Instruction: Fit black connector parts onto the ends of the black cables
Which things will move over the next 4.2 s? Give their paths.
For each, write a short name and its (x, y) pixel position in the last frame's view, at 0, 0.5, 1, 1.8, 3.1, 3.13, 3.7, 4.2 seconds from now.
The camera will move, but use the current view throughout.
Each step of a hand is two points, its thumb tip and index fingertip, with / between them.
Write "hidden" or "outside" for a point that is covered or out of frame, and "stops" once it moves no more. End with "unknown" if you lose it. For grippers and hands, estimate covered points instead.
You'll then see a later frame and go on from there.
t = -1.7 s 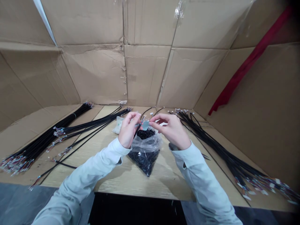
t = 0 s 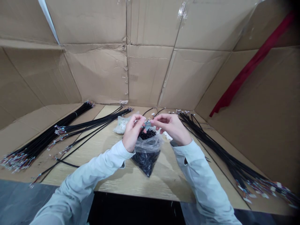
right hand: (149, 121)/(152, 123) (151, 125)/(152, 128) (146, 131)/(146, 133) (151, 120)/(148, 119) (152, 127)/(149, 127) (151, 127)/(148, 127) (150, 119)/(148, 118) (147, 124)/(144, 121)

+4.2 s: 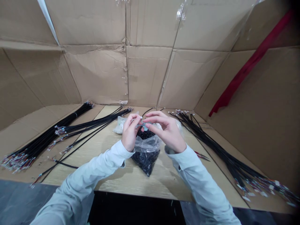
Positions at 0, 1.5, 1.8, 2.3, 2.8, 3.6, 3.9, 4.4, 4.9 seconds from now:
black cable with colored wire ends: (138, 133) (137, 137) (136, 140) (136, 141) (136, 141) (138, 139) (137, 141) (132, 145) (131, 144)
small white connector housing: (141, 117) (142, 117) (144, 117) (144, 118) (144, 118) (146, 119) (146, 119) (147, 117) hidden
left hand: (140, 117)/(140, 119) (141, 116)/(140, 119) (143, 118)/(142, 120) (144, 118)/(143, 119) (144, 119)/(143, 120) (146, 119)/(145, 120) (144, 118)/(145, 121) (146, 120)/(148, 118) (145, 118)/(145, 115)
right hand: (147, 124)/(143, 121) (148, 120)/(146, 120) (146, 123)/(146, 125) (146, 122)/(146, 125) (146, 123)/(146, 125) (145, 121)/(146, 124) (146, 121)/(146, 123) (150, 117)/(147, 120) (170, 109)/(169, 118)

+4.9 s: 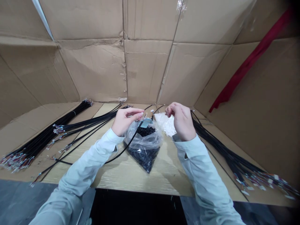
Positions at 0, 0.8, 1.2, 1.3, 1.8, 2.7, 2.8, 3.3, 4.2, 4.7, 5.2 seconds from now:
left hand: (145, 115)/(145, 112) (141, 111)/(141, 109) (140, 111)/(141, 108) (140, 111)/(141, 108) (141, 111)/(141, 109) (138, 108)/(139, 106) (138, 108)/(138, 106) (142, 113)/(142, 110) (140, 112)/(140, 109) (142, 113)/(141, 110) (143, 114)/(142, 112)
right hand: (171, 106)/(169, 115) (153, 120)/(147, 119) (154, 120)/(147, 118) (154, 119)/(147, 118) (152, 120)/(145, 118) (144, 120)/(144, 122) (146, 119)/(145, 120) (141, 122)/(140, 121) (142, 118)/(142, 118) (147, 117)/(147, 116) (144, 122)/(145, 123)

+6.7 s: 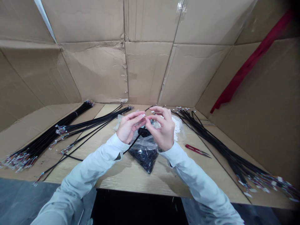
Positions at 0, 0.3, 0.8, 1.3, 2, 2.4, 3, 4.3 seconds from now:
right hand: (148, 119)/(146, 119) (148, 119)/(146, 119) (148, 119)/(146, 119) (148, 119)/(146, 119) (148, 118)/(146, 118) (148, 120)/(146, 119) (147, 121)/(144, 120) (179, 101)/(177, 102)

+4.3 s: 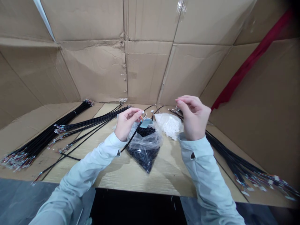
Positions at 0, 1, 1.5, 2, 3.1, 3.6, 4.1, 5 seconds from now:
left hand: (143, 112)/(143, 112) (143, 112)/(142, 112) (143, 112)/(142, 112) (144, 113)/(143, 114) (145, 116)/(144, 118) stops
right hand: (178, 101)/(176, 102) (151, 120)/(151, 119) (146, 117)/(146, 116) (147, 119)/(146, 118) (147, 120)/(146, 122) stops

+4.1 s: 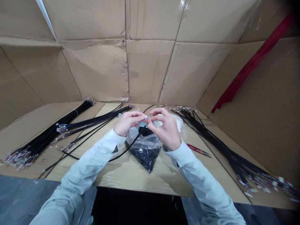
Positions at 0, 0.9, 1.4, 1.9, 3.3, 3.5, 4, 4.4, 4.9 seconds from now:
left hand: (147, 117)/(146, 118) (147, 116)/(146, 118) (147, 117)/(146, 118) (147, 117)/(147, 119) (146, 115)/(144, 118) (146, 115)/(144, 117) (144, 113)/(142, 116) stops
right hand: (149, 121)/(147, 122) (149, 121)/(148, 122) (149, 121)/(148, 122) (149, 120)/(147, 123) (161, 119)/(158, 117) (154, 125)/(152, 121) (156, 123)/(153, 119) (154, 122)/(152, 120) (155, 121)/(152, 117)

